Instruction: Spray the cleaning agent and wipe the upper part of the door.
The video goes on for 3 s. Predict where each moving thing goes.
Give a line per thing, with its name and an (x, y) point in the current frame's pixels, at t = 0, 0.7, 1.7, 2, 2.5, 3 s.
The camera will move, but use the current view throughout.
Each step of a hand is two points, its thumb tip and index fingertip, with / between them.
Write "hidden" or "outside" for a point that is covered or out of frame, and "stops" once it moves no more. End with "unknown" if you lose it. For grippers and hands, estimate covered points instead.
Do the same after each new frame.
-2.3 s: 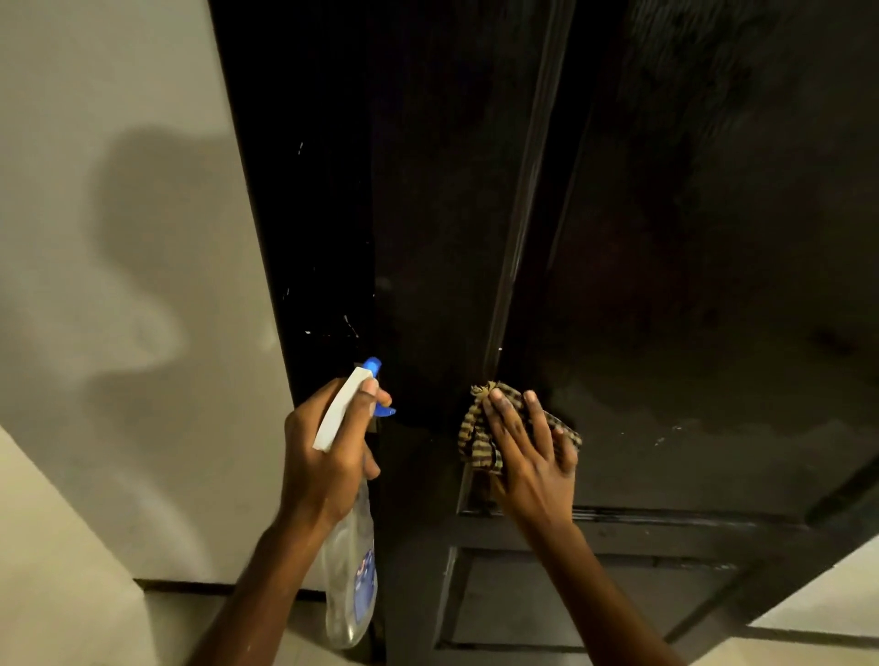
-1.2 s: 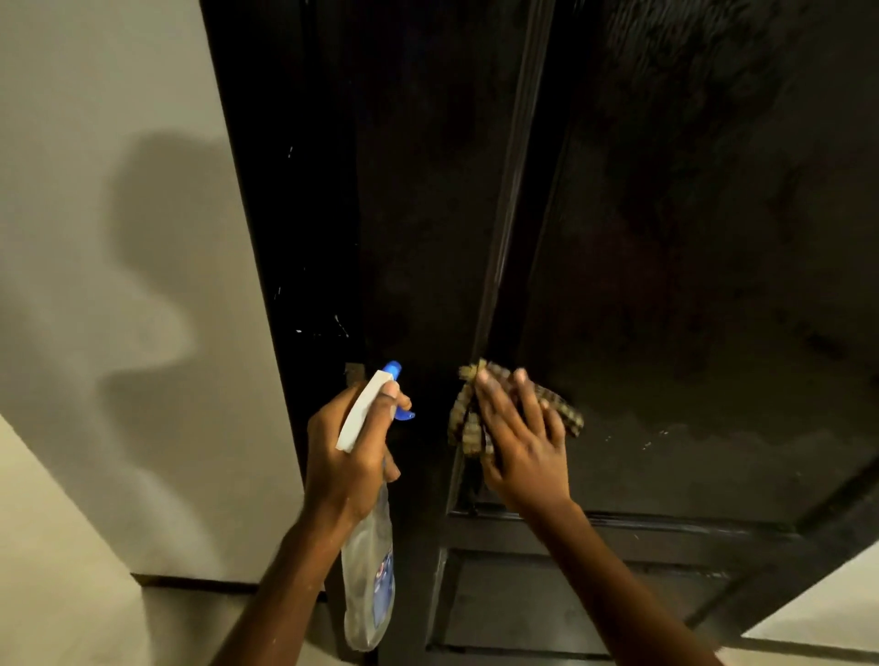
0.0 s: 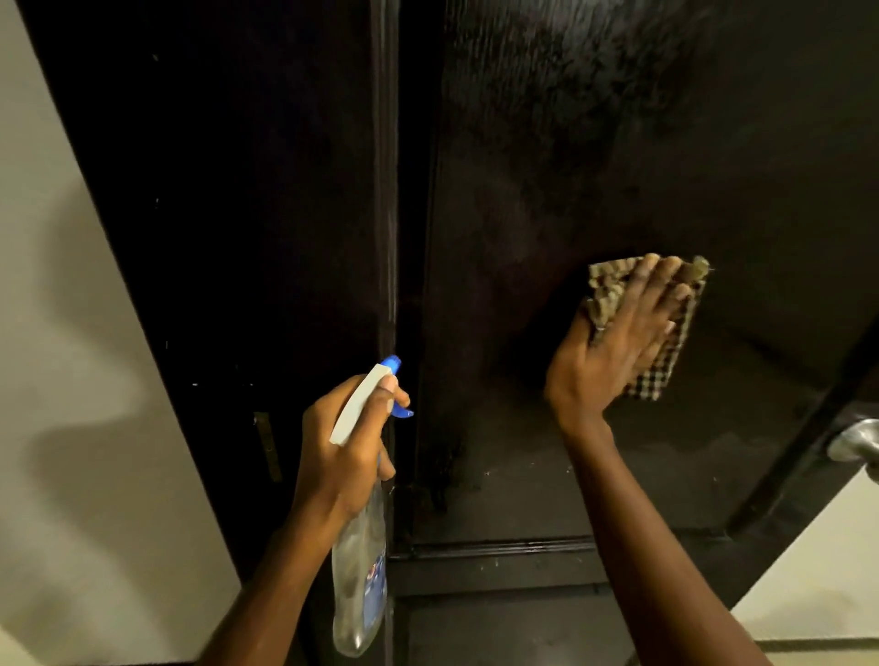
clear spray bottle with white and blue trigger: (360, 519) (531, 480) (689, 453) (752, 449) (823, 497) (817, 492)
checkered cloth: (648, 319) (713, 324) (863, 358) (846, 371) (820, 419) (783, 458)
left hand: (383, 379)/(405, 399) (538, 355)/(554, 377) (718, 343)/(721, 372) (764, 339)/(759, 365) (820, 385)/(801, 405) (815, 380)/(802, 401)
right hand: (579, 308)/(652, 263) (660, 328)/(711, 275) (814, 364)/(873, 311) (809, 385)/(851, 337) (790, 432)/(812, 382) (767, 473)/(770, 431)

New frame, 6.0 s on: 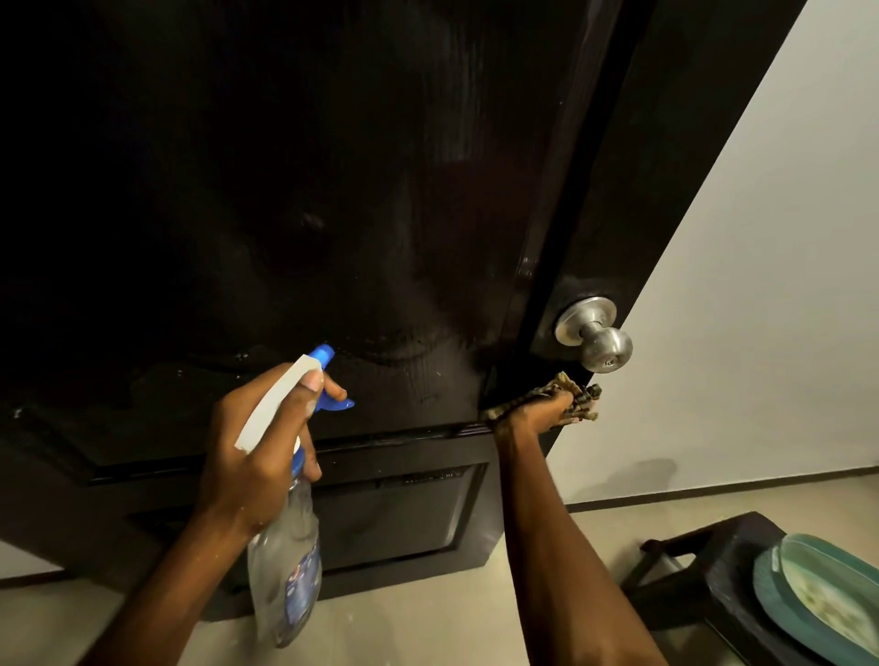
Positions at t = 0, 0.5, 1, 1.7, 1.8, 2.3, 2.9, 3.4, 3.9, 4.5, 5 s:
clear spray bottle with white and blue trigger: (290, 504) (249, 518) (145, 529) (248, 534) (263, 539) (325, 532) (345, 508) (270, 530) (220, 531) (171, 544) (150, 545)
checkered cloth: hidden (443, 345) (383, 328) (435, 363) (436, 363) (497, 388) (488, 387) (393, 416) (372, 394) (279, 391) (279, 357)
left hand: (305, 377)/(341, 389) (267, 378)/(312, 394) (156, 381)/(220, 396) (270, 427)/(296, 442) (283, 442)/(309, 451) (356, 448)/(368, 456) (378, 422)/(385, 441) (280, 439)/(304, 452) (238, 435)/(262, 447) (145, 452)/(189, 459) (127, 451)/(174, 458)

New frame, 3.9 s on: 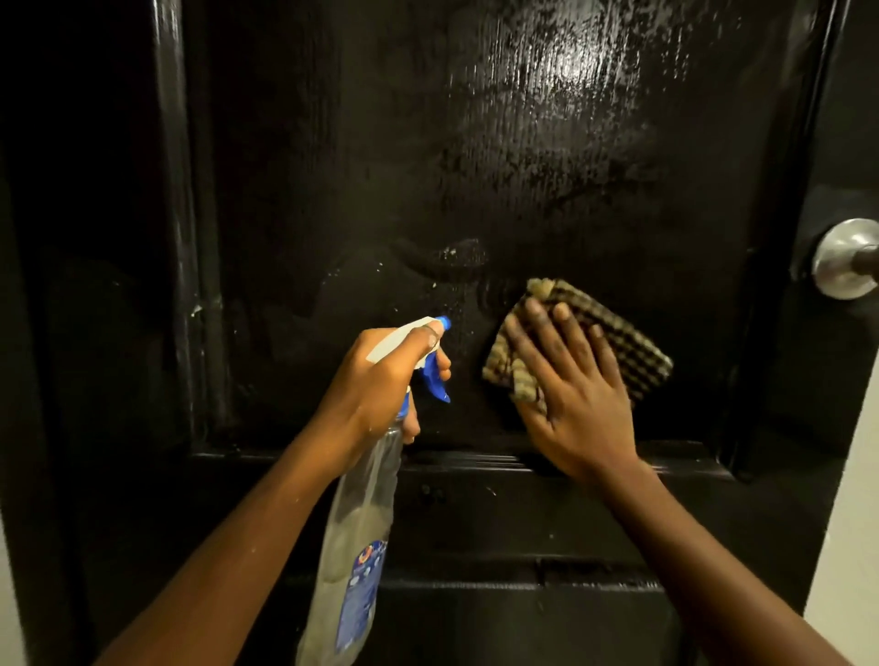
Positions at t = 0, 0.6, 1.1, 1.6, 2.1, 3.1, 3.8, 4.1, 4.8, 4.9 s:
clear spray bottle with white and blue trigger: (367, 494) (302, 490) (276, 482) (222, 500) (178, 510) (29, 554) outside outside outside outside
checkered cloth: (574, 346) (465, 325) (486, 258) (528, 238) (435, 378) (296, 252) (250, 347) (257, 293) (334, 336) (314, 293)
left hand: (437, 321)/(446, 374) (333, 316)/(364, 360) (316, 307)/(347, 356) (273, 316)/(300, 370) (218, 320)/(254, 366) (66, 360)/(121, 401) (38, 369)/(96, 412) (47, 357)/(108, 405) (21, 364)/(83, 406) outside/(63, 406)
right hand: (523, 387)/(518, 320) (418, 378)/(404, 309) (429, 302)/(433, 226) (464, 260)/(489, 182) (391, 427)/(366, 364) (239, 304)/(231, 226) (200, 397)/(207, 351) (195, 329)/(205, 300) (288, 359)/(280, 289) (260, 311)/(260, 234)

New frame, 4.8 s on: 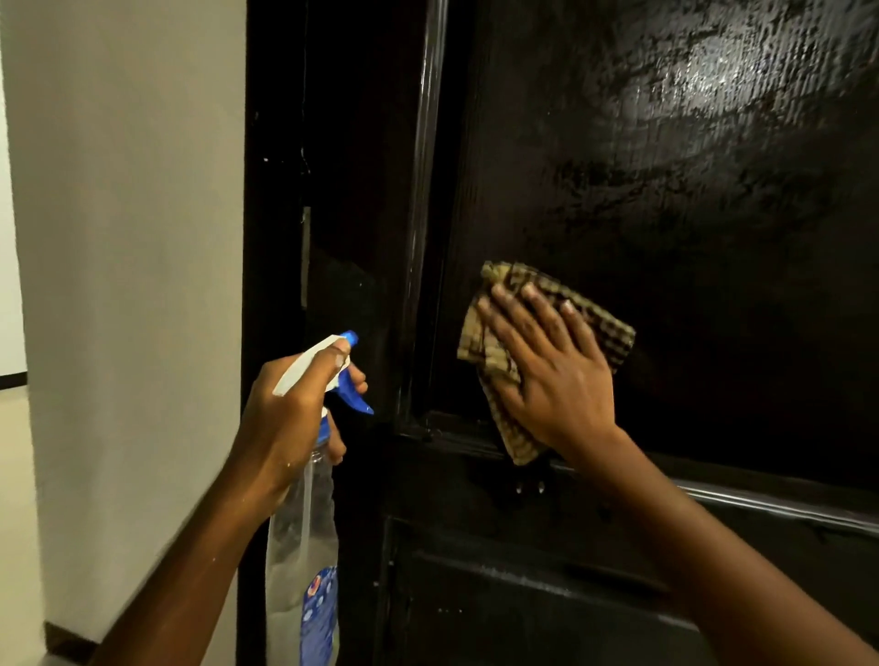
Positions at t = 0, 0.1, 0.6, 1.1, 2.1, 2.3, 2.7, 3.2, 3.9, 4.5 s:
clear spray bottle with white and blue trigger: (304, 504) (291, 500) (210, 524) (201, 522) (286, 563) (306, 564) (312, 573) (369, 570) (446, 567) (557, 573)
checkered cloth: (538, 343) (525, 303) (370, 402) (339, 335) (423, 454) (437, 480) (433, 390) (620, 508) (706, 523) (845, 560)
left hand: (332, 343)/(361, 381) (318, 345)/(347, 379) (230, 359)/(262, 381) (220, 361)/(249, 383) (309, 405)/(335, 431) (331, 409)/(358, 436) (336, 418)/(362, 445) (401, 415)/(418, 450) (472, 423)/(489, 461) (594, 432)/(606, 477)
right hand: (493, 360)/(493, 297) (476, 316)/(484, 248) (348, 430)/(323, 385) (304, 372)/(289, 318) (386, 481)/(386, 414) (403, 508)/(398, 441) (397, 417)/(398, 354) (584, 524)/(570, 465) (682, 529)/(681, 474) (840, 556)/(810, 508)

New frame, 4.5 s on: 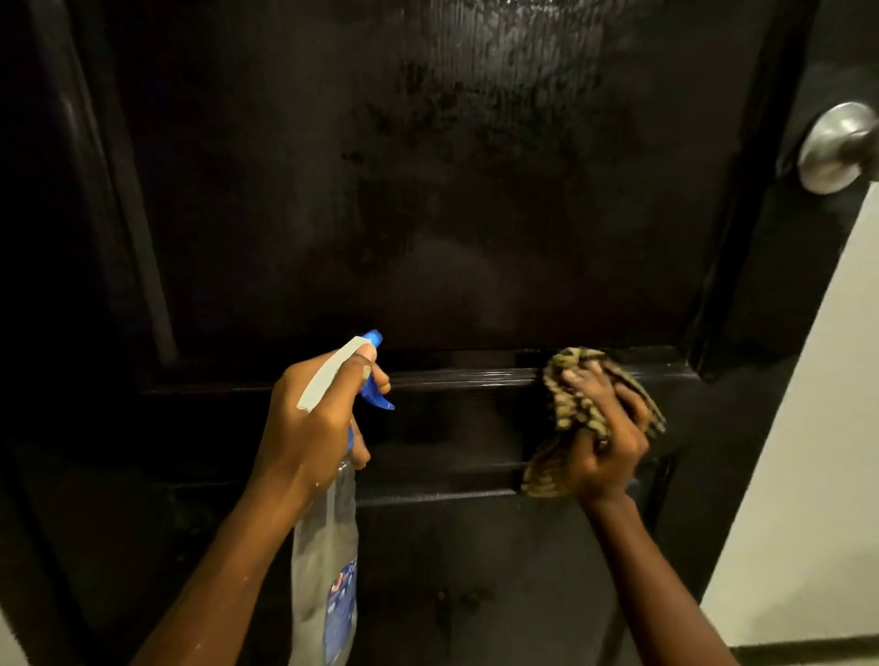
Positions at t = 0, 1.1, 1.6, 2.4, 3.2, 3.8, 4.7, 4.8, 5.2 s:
clear spray bottle with white and blue trigger: (328, 501) (430, 506) (494, 508) (544, 522) (500, 537) (424, 624) outside outside outside
checkered cloth: (595, 408) (632, 417) (726, 554) (763, 440) (632, 454) (625, 430) (446, 433) (380, 436) (199, 456)
left hand: (360, 343)/(383, 388) (463, 356)/(482, 400) (538, 367)/(553, 413) (594, 383)/(601, 426) (544, 397)/(555, 435) (477, 473)/(485, 508) (209, 499)/(244, 512) (172, 506)/(209, 518) outside/(7, 567)
right hand: (591, 406)/(573, 371) (640, 419)/(626, 374) (744, 519)/(747, 536) (740, 405)/(798, 420) (594, 475)/(617, 424) (582, 436)/(612, 392) (386, 438)/(434, 382) (326, 456)/(356, 395) (150, 503)/(141, 433)

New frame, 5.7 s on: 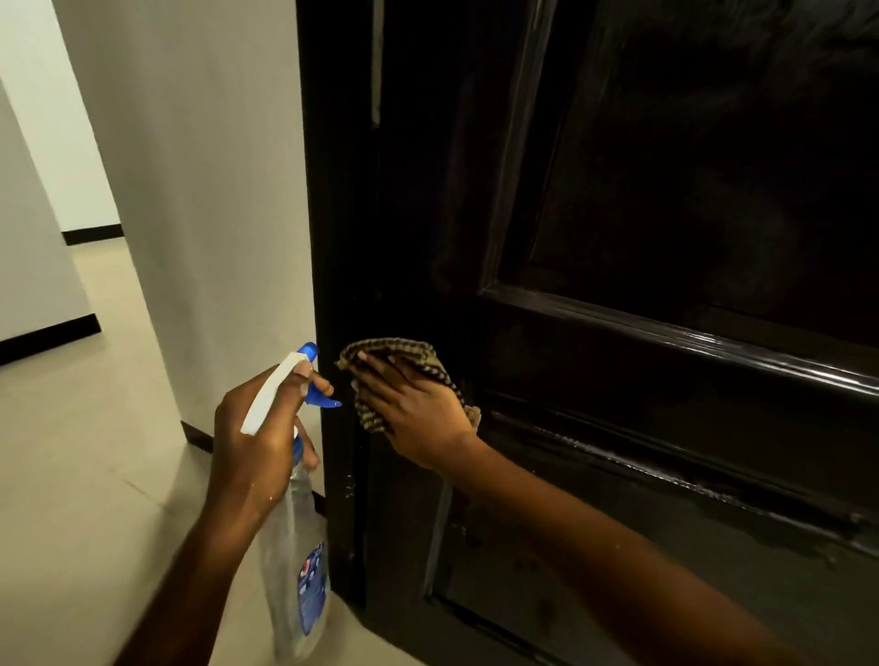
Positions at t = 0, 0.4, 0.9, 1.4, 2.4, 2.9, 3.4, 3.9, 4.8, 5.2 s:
clear spray bottle with white and blue trigger: (291, 505) (294, 505) (334, 509) (492, 514) (729, 588) (650, 585) (704, 582) (773, 624) (420, 513) (435, 500)
checkered cloth: (405, 386) (423, 302) (501, 381) (811, 458) outside outside outside outside (559, 366) (572, 411)
left hand: (292, 370)/(322, 379) (301, 367)/(327, 381) (363, 372)/(384, 388) (532, 384)/(546, 409) (812, 447)/(809, 487) (713, 452)/(719, 480) (801, 443)/(797, 485) outside/(875, 527) (455, 392)/(471, 416) (470, 395)/(489, 415)
right hand: (379, 417)/(358, 370) (386, 339)/(381, 276) (473, 416)/(464, 354) (721, 472)/(781, 411) outside (791, 474)/outside outside outside (501, 391)/(524, 330) (530, 438)/(530, 379)

